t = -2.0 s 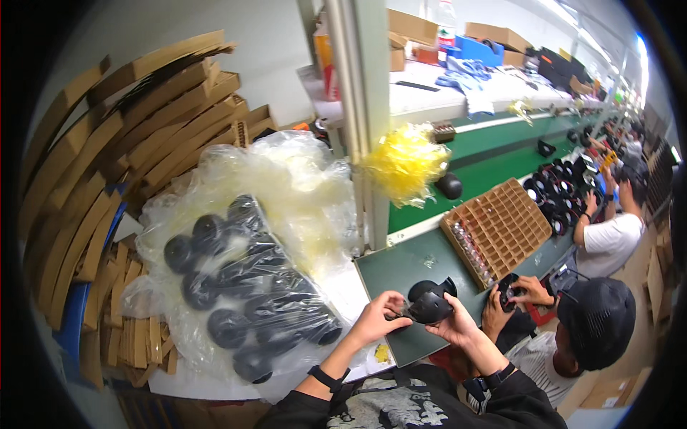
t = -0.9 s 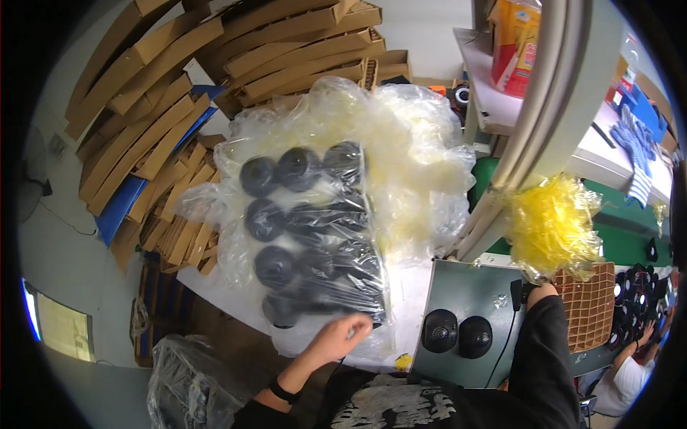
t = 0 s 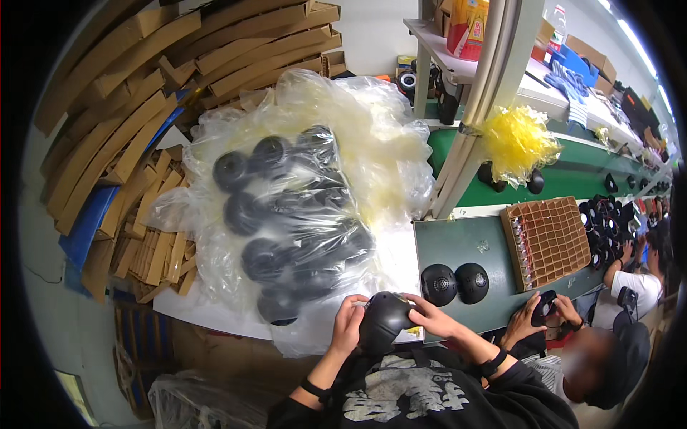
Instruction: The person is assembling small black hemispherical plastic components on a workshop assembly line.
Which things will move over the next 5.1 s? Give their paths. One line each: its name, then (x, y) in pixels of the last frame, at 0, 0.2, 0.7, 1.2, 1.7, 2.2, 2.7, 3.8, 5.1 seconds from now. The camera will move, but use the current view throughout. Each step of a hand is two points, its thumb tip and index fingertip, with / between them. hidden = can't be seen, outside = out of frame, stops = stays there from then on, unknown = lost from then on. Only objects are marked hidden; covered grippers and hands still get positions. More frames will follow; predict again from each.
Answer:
black plastic dome shell: (384, 322) (373, 321) (347, 320) (361, 309) (393, 288) (355, 299) (395, 355) (360, 333) (414, 296)
left hand: (366, 306)/(365, 298) (351, 316)/(345, 298) (341, 326)/(322, 305) (371, 328)/(345, 307) (387, 287)/(371, 268) (349, 304)/(339, 304) (358, 324)/(370, 301) (326, 295)/(330, 317) (384, 301)/(397, 299)
right hand: (406, 317)/(403, 298) (389, 347)/(397, 289) (380, 345)/(376, 328) (404, 316)/(407, 310) (393, 317)/(412, 313) (535, 155)/(541, 167) (413, 370)/(383, 314) (422, 332)/(405, 293) (414, 324)/(425, 272)

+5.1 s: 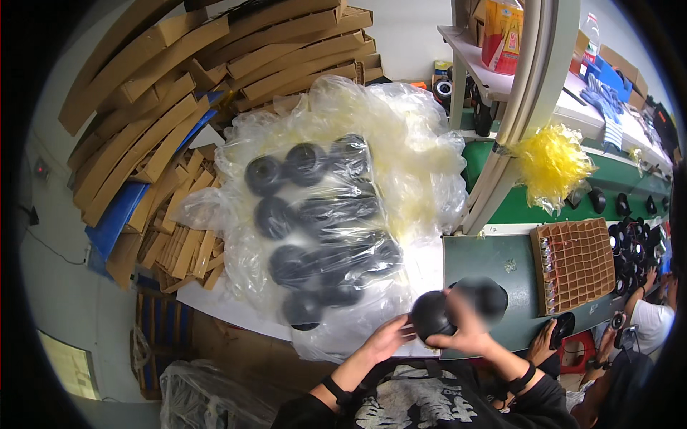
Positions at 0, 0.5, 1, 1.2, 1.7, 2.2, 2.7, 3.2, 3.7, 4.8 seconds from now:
black plastic dome shell: (434, 316) hidden hidden hidden (573, 229) stops
black plastic dome shell: (341, 292) (344, 286) (346, 287) (346, 308) (377, 312) (391, 309) (382, 305) (396, 301) (378, 292) (404, 337)
left hand: (406, 315)/(419, 314) (342, 312)/(333, 285) (337, 307)/(336, 280) (332, 316)/(331, 291) (367, 317)/(337, 289) (354, 296)/(372, 286) (379, 316)/(357, 291) (390, 319)/(365, 291) (383, 289)/(371, 274) (390, 310)/(394, 297)
right hand: (431, 342)/(449, 291) (534, 217)/(533, 215) (524, 214)/(526, 215) (492, 239)/(491, 236) (392, 348)/(400, 300) (409, 340)/(412, 326) (409, 324)/(420, 323) (416, 320)/(421, 322) (499, 282)/(497, 291) (425, 339)/(415, 329)

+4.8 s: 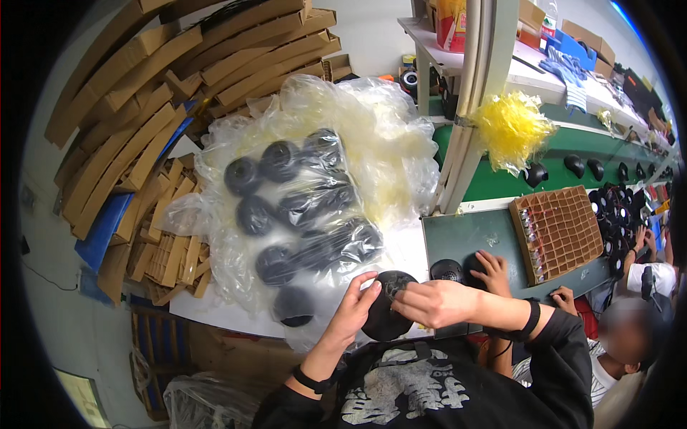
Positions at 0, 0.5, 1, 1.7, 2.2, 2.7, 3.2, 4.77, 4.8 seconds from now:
black plastic dome shell: (390, 306) (386, 296) (403, 283) (378, 253) (350, 300) (407, 334) (418, 329) (422, 289) (430, 282)
black half shell with grille: hidden hidden hidden hidden hidden (426, 292) (509, 222) (484, 283) (484, 283)
left hand: (375, 287)/(378, 275) (374, 278)/(370, 264) (397, 286)/(381, 259) (390, 255)/(365, 226) (344, 295)/(337, 266) (376, 280)/(401, 279) (381, 292)/(398, 300) (398, 290)/(413, 286) (401, 290)/(414, 287)
right hand: (412, 311)/(400, 301) (403, 320)/(392, 301) (452, 247)/(450, 255) (513, 241)/(498, 239) (508, 174)/(528, 141) (434, 316)/(419, 263) (513, 215)/(522, 209) (434, 317)/(436, 266) (438, 311)/(440, 263)

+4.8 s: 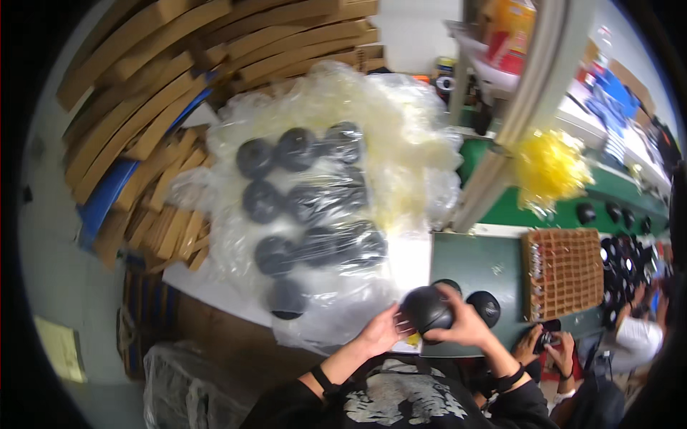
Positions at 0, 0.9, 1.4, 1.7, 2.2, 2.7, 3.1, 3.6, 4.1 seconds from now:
black plastic dome shell: (427, 311) (512, 216) stops
black plastic dome shell: (287, 299) (322, 318) (379, 277) (371, 294) (357, 311) (360, 307) (380, 301) (365, 312) (364, 315)
left hand: (397, 305)/(410, 304) (308, 311)/(304, 307) (345, 288)/(353, 261) (370, 300)/(358, 270) (340, 306)/(342, 280) (345, 322)/(335, 282) (334, 321)/(339, 280) (355, 324)/(332, 289) (358, 324)/(335, 293)
right hand: (430, 336)/(441, 287) (515, 211)/(513, 210) (397, 325)/(420, 273) (391, 316)/(413, 276) (387, 323)/(389, 305) (383, 345)/(401, 302) (384, 347)/(434, 298) (398, 334)/(401, 321) (394, 336)/(398, 327)

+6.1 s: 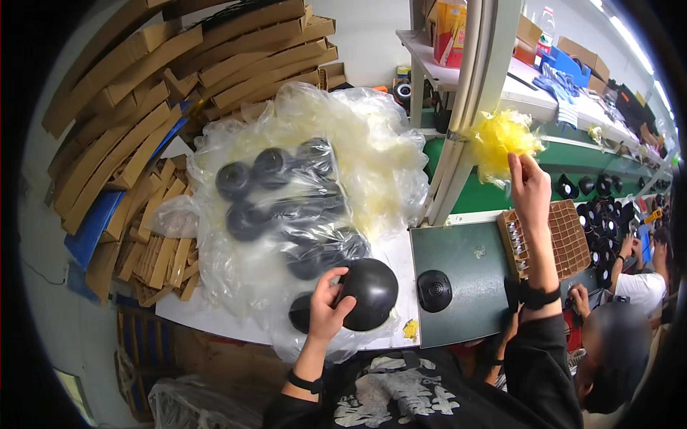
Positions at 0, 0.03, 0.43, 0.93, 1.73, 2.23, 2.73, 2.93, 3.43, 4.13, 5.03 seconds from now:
black plastic dome shell: (365, 294) (366, 296) (384, 323) (409, 302) (288, 271) (385, 286) (476, 223) (477, 221) (481, 216) (499, 192) (499, 192)
black plastic dome shell: (304, 312) (304, 312) (304, 312) (304, 312) (304, 312) (304, 312) (304, 312) (304, 312) (308, 314) (366, 326) (352, 285)
black half shell with grille: hidden hidden hidden (493, 252) (465, 282) (465, 282) (465, 282) (465, 282) (465, 282) (465, 282) hidden
left hand: (352, 296)/(340, 269) (352, 300)/(342, 271) (361, 332)/(367, 292) (334, 285)/(365, 286) (255, 279)/(273, 260) (342, 284)/(366, 279) (373, 327)/(366, 316) (332, 335)/(323, 325) (330, 327)/(315, 317) (350, 325)/(356, 316) (339, 294)/(325, 276)
right hand: (521, 164)/(523, 179) (511, 158)/(517, 170) (498, 227)/(463, 217) (515, 248)/(495, 239) (518, 228)/(514, 240) (455, 247)/(458, 240) (477, 224)/(483, 211) (490, 202)/(498, 194) (492, 202)/(502, 191) (394, 340)/(358, 290) (386, 305)/(386, 291)

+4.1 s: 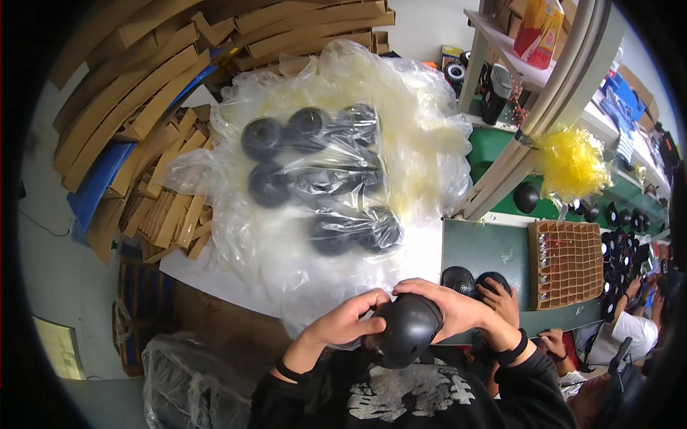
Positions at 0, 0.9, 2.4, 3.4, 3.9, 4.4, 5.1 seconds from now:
black plastic dome shell: (404, 329) (398, 282) (408, 278) (422, 346) (408, 363) (385, 327) (397, 307)
black half shell with grille: hidden hidden hidden hidden hidden (493, 289) (483, 278)
left hand: (385, 324)/(391, 313) (382, 290)/(367, 264) (410, 274)/(389, 251) (405, 314)/(411, 291) (408, 328)/(416, 306) (391, 332)/(387, 308) (438, 325)/(426, 328)
right hand: (425, 345)/(400, 287) (428, 309)/(433, 296) (424, 306)/(430, 311) (441, 376)/(416, 310) (435, 376)/(415, 330) (521, 296)/(506, 245) (505, 265)/(493, 262)

